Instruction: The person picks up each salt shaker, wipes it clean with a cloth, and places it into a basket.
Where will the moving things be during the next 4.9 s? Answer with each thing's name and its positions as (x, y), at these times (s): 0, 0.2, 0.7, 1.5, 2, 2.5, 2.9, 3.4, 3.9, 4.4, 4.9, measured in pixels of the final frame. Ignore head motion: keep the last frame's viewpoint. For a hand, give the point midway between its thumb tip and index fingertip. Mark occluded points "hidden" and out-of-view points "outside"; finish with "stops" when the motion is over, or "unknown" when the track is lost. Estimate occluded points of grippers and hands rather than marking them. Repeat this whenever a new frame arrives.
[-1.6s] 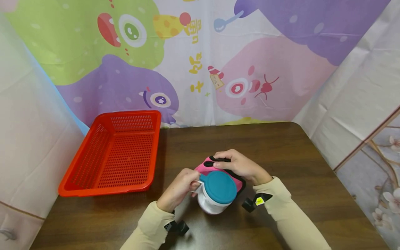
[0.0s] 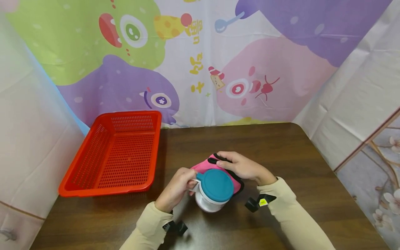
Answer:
white salt shaker with teal lid: (214, 190) (213, 190) (214, 191) (215, 190) (212, 184) (209, 180) (207, 178) (204, 174) (203, 171) (202, 168) (200, 164)
pink cloth with black trim: (220, 168) (220, 167) (217, 168) (217, 167) (228, 170) (230, 175) (230, 176) (228, 174) (227, 176) (225, 177) (224, 177)
left hand: (191, 177) (189, 176) (191, 176) (193, 176) (188, 172) (185, 169) (182, 169) (180, 168) (179, 167) stops
right hand: (211, 161) (212, 162) (208, 164) (209, 163) (212, 157) (215, 155) stops

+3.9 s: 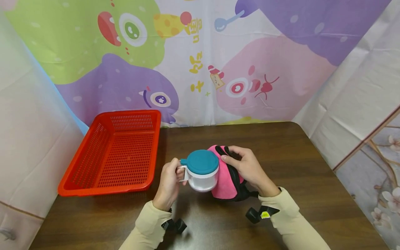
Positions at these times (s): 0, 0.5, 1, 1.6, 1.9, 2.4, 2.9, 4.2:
white salt shaker with teal lid: (202, 170) (201, 167) (200, 163) (197, 159) (196, 158) (195, 157) (195, 159) (201, 165)
pink cloth with black trim: (227, 175) (225, 176) (224, 176) (217, 178) (214, 179) (215, 181) (218, 180) (224, 175)
right hand: (218, 154) (218, 155) (217, 155) (209, 162) (205, 164) (208, 164) (212, 159) (219, 155)

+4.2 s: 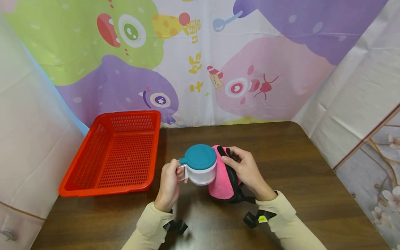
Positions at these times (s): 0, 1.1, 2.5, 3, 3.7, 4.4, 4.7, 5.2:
white salt shaker with teal lid: (201, 165) (206, 174) (208, 176) (207, 174) stops
pink cloth with black trim: (224, 175) (229, 172) (230, 169) (230, 166) (229, 164) (227, 162) (225, 159) (220, 157)
left hand: (178, 166) (183, 170) stops

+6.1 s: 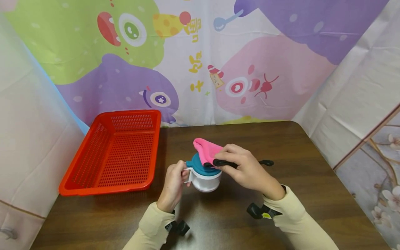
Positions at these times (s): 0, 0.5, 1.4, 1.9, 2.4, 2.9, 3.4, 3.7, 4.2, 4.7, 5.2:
white salt shaker with teal lid: (205, 172) (205, 174) (205, 176) (205, 178) (208, 180) (210, 181) (210, 180) (208, 179) (205, 176) stops
left hand: (184, 168) (185, 168) (186, 169) (187, 170) (190, 173) (191, 173) (189, 172) (187, 171) stops
right hand: (212, 163) (211, 167) (210, 170) (207, 171) (204, 167) (208, 163) (211, 161) (213, 160) (213, 165) (211, 168) (208, 171)

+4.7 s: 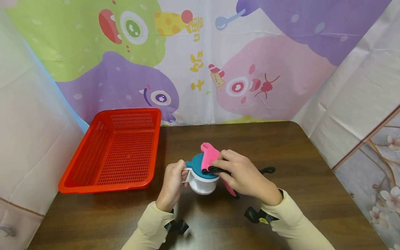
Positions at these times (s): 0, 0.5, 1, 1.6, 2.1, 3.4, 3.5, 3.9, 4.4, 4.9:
white salt shaker with teal lid: (203, 174) (203, 175) (205, 178) (210, 181) (211, 182) (209, 180) (209, 179) (207, 177) (204, 175) (203, 173)
left hand: (184, 168) (185, 168) (188, 170) (192, 173) (192, 174) (187, 172) (187, 171) (184, 170) (182, 168) (181, 167)
right hand: (211, 167) (208, 170) (208, 170) (207, 166) (208, 163) (213, 158) (214, 158) (215, 160) (215, 163) (213, 164)

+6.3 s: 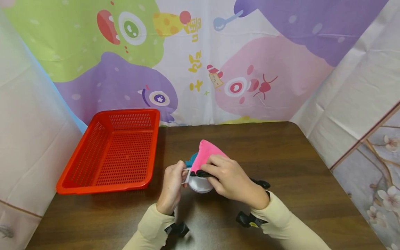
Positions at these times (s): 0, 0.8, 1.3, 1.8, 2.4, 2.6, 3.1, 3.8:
white salt shaker with teal lid: (200, 176) (202, 180) (205, 182) (207, 183) (207, 183) (207, 182) (204, 178) (200, 174)
left hand: (184, 168) (186, 173) (189, 176) (190, 176) (188, 175) (187, 175) (184, 172) (180, 169)
right hand: (202, 170) (200, 170) (200, 165) (204, 161) (208, 158) (209, 158) (211, 159) (209, 163)

